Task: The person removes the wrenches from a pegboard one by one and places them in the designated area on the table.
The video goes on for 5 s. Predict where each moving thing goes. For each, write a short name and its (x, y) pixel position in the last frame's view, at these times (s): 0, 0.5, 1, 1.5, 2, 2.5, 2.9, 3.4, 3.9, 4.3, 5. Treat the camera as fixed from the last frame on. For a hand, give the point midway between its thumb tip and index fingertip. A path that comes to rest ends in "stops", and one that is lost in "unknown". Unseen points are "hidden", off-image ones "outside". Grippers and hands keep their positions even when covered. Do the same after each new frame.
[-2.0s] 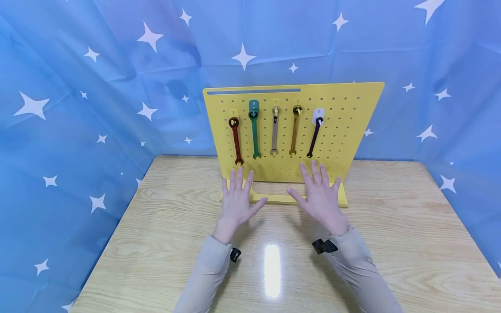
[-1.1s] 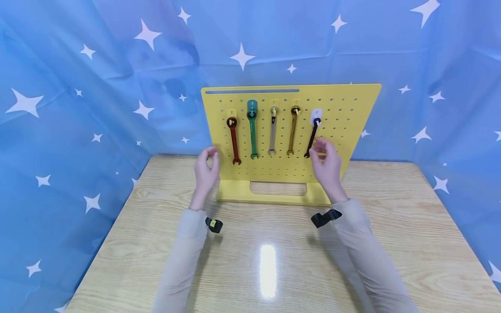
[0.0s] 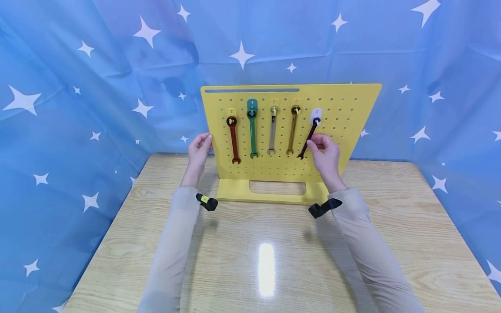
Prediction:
purple wrench: (308, 139) (309, 141) (311, 144) (313, 147) (314, 148) (315, 150) (317, 149) (321, 148) (341, 157) (354, 170) (363, 202)
right hand: (316, 139) (316, 142) (317, 145) (319, 146) (320, 148) (321, 148) (322, 145) (327, 146) (346, 155) (360, 168) (368, 199)

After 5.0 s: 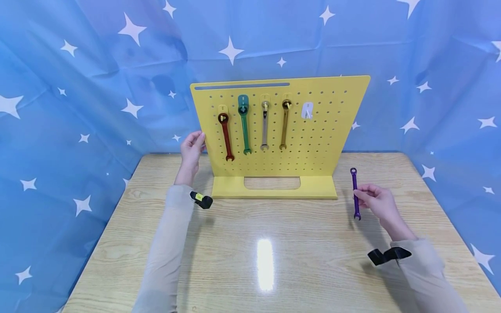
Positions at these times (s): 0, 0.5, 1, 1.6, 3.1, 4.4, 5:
purple wrench: (355, 194) (353, 207) stops
right hand: (360, 191) (357, 205) (357, 210) (359, 212) (340, 171) (296, 134) (289, 128)

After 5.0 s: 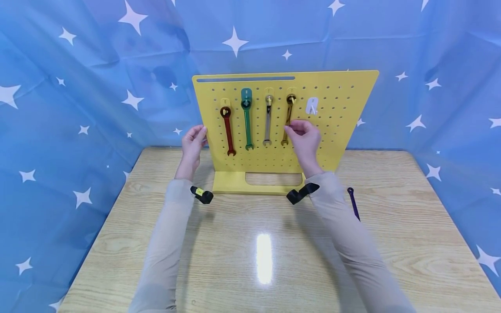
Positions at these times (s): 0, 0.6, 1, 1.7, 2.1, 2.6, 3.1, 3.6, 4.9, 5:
gold wrench: (288, 120) (287, 120) (283, 120) (284, 122) (286, 127) (287, 130) (287, 132) (289, 132) (292, 130) (293, 131)
right hand: (293, 124) (293, 123) (289, 125) (288, 127) (289, 131) (291, 135) (292, 137) (294, 138) stops

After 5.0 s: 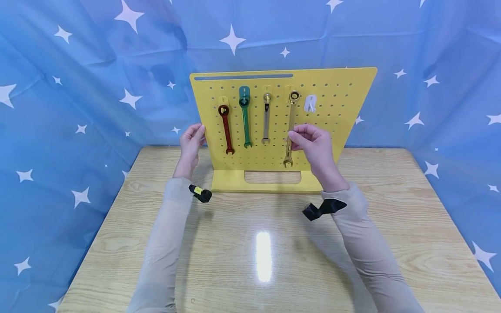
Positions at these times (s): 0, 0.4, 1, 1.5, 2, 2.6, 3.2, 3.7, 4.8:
gold wrench: (291, 129) (301, 133) (322, 141) (338, 149) (352, 159) (369, 175) (371, 192) (369, 200) (365, 206)
right hand: (295, 133) (306, 137) (326, 145) (342, 152) (357, 162) (374, 179) (377, 194) (374, 200) (371, 207)

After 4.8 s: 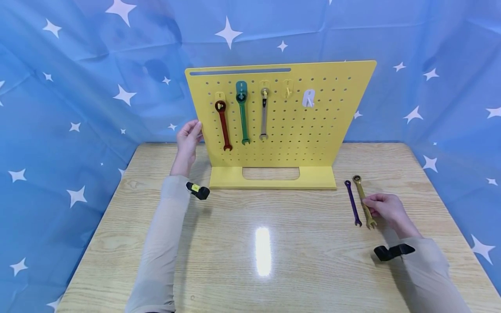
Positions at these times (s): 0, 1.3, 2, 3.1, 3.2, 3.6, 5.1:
right hand: (369, 202) (370, 188) (346, 166) (309, 147) (305, 146) (294, 140) (269, 116)

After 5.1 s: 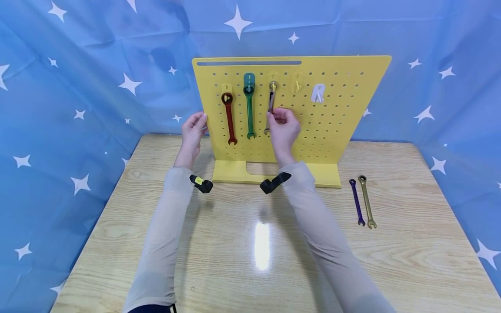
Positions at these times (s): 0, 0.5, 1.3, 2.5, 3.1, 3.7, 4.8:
silver wrench: (270, 109) (270, 109) (272, 110) (271, 120) (271, 121) (279, 120) (326, 135)
right hand: (277, 111) (277, 111) (279, 112) (277, 123) (278, 123) (284, 123) (332, 137)

